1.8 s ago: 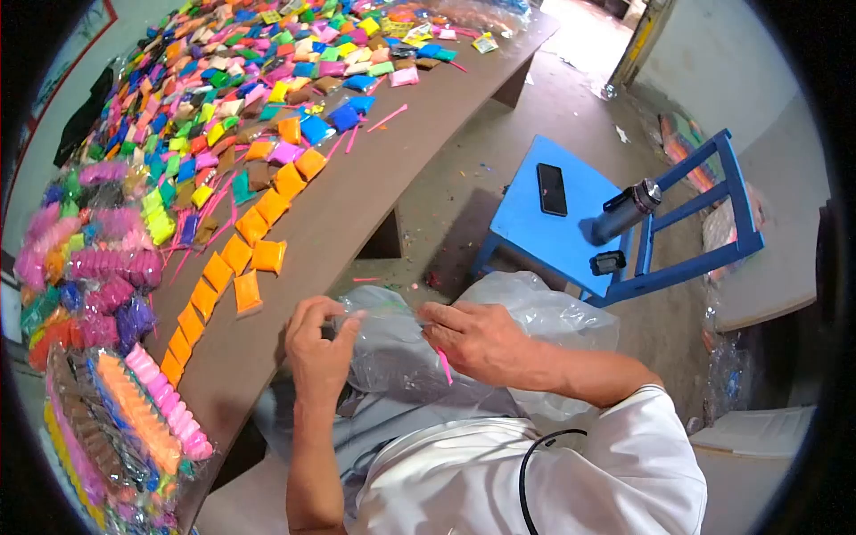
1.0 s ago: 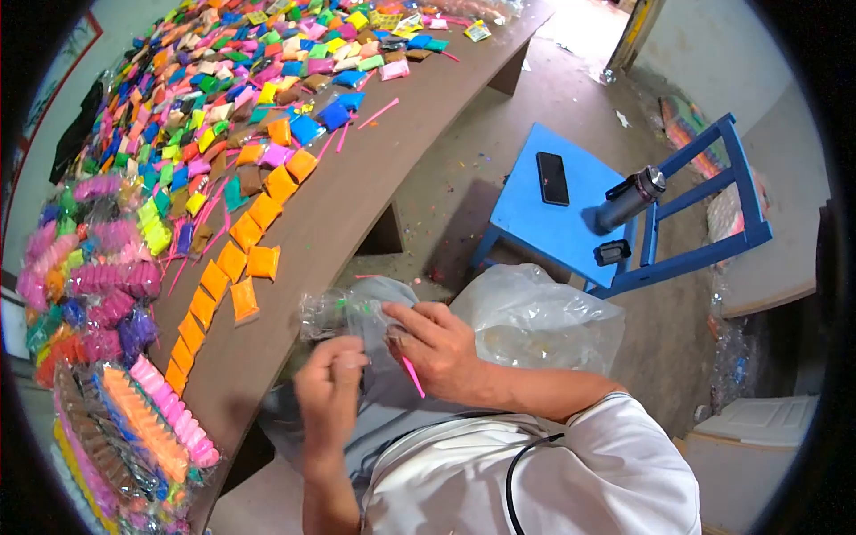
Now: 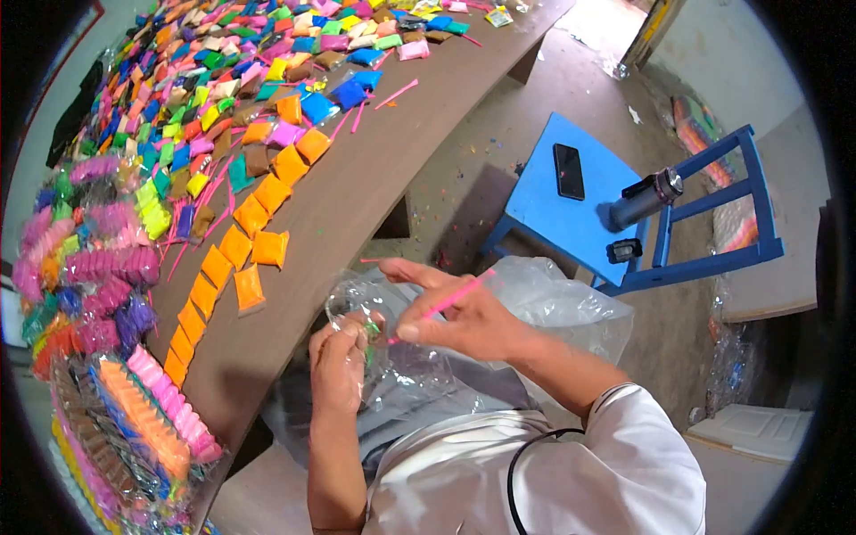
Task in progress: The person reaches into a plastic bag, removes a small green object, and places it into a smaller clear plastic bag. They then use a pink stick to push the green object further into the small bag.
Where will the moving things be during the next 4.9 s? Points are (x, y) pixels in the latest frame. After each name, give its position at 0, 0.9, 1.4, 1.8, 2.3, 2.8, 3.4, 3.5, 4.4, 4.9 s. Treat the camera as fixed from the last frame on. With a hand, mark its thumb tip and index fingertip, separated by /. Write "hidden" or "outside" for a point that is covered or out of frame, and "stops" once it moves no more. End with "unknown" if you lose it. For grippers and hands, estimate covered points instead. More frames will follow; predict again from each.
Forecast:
small clear plastic bag with green bit: (381, 341) (366, 280) (367, 239) (355, 245) (365, 305) (366, 248) (350, 236) (352, 222) (346, 223) (343, 219)
pink plastic stick: (443, 305) (427, 204) (409, 178) (390, 215) (328, 219) (459, 189) (381, 218) (367, 239) (373, 254) (370, 233)
left hand: (345, 328)/(361, 321) (329, 264)/(346, 283) (330, 233)/(322, 251) (340, 242)/(330, 259) (345, 313)/(334, 324) (328, 249)/(321, 272) (324, 237)/(319, 258) stops
right hand: (403, 339)/(399, 334) (380, 221)/(377, 228) (386, 187)/(389, 179) (374, 223)/(370, 214) (324, 240)/(324, 232) (413, 206)/(412, 202) (357, 220)/(354, 212) (349, 237)/(342, 227) (355, 240)/(350, 232) (352, 228)/(345, 220)

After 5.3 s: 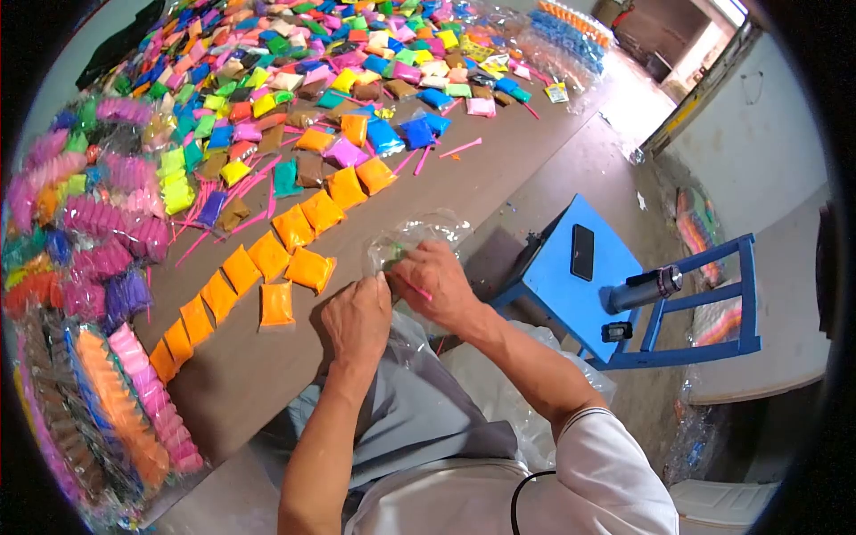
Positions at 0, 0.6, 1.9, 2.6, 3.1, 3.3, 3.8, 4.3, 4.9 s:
small clear plastic bag with green bit: (393, 267) (395, 269) (395, 260) (389, 261) (396, 274) (386, 261) (396, 276) (395, 264) (412, 266)
pink plastic stick: (419, 290) (423, 279) (430, 288) (427, 292) (420, 271) (425, 286) (422, 280) (424, 273) (473, 267)
right hand: (395, 284)/(396, 278) (405, 271)/(407, 265) (405, 273)/(406, 268) (404, 283)/(405, 276) (401, 259)/(397, 250) (403, 268)/(400, 263) (400, 267)/(402, 260) (401, 265)/(402, 255) (444, 263)/(447, 256)

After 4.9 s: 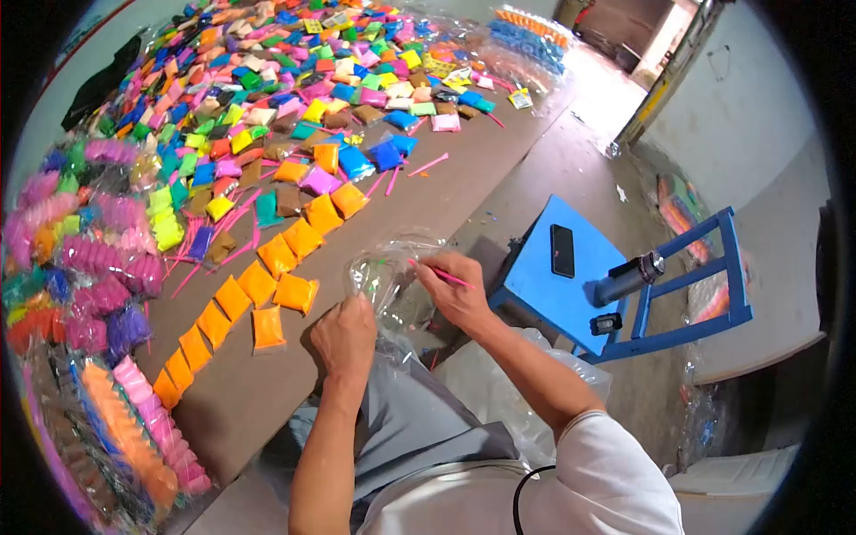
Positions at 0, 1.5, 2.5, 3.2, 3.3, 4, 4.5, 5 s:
small clear plastic bag with green bit: (388, 281) (378, 286) (377, 287) (377, 280) (375, 285) (371, 279) (378, 296) (373, 284)
pink plastic stick: (445, 276) (399, 261) (396, 267) (388, 288) (386, 283) (383, 293) (382, 264) (393, 298)
right hand: (417, 275)/(420, 269) (382, 266)/(382, 260) (376, 282)/(376, 274) (376, 295)/(374, 289) (375, 286)/(375, 280) (370, 299)/(371, 293) (377, 272)/(380, 266) (372, 301)/(366, 295)

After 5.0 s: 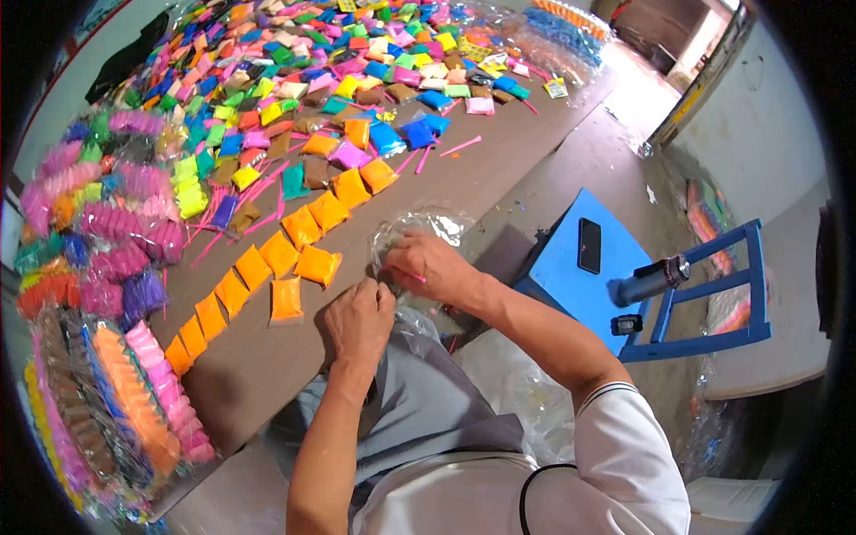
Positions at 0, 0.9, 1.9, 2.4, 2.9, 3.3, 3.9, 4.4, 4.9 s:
small clear plastic bag with green bit: (397, 261) (407, 254) (404, 268) (407, 271) (403, 266) (407, 271) (405, 264) (408, 246) (409, 250)
pink plastic stick: (416, 277) (420, 296) (422, 262) (410, 237) (415, 263) (412, 242) (415, 260) (417, 283) (419, 279)
right hand: (395, 278)/(389, 271) (397, 288)/(399, 280) (397, 263)/(394, 254) (393, 242)/(393, 235) (388, 260)/(389, 252) (396, 239)/(397, 234) (398, 258)/(392, 251) (395, 273)/(392, 265) (394, 272)/(391, 263)

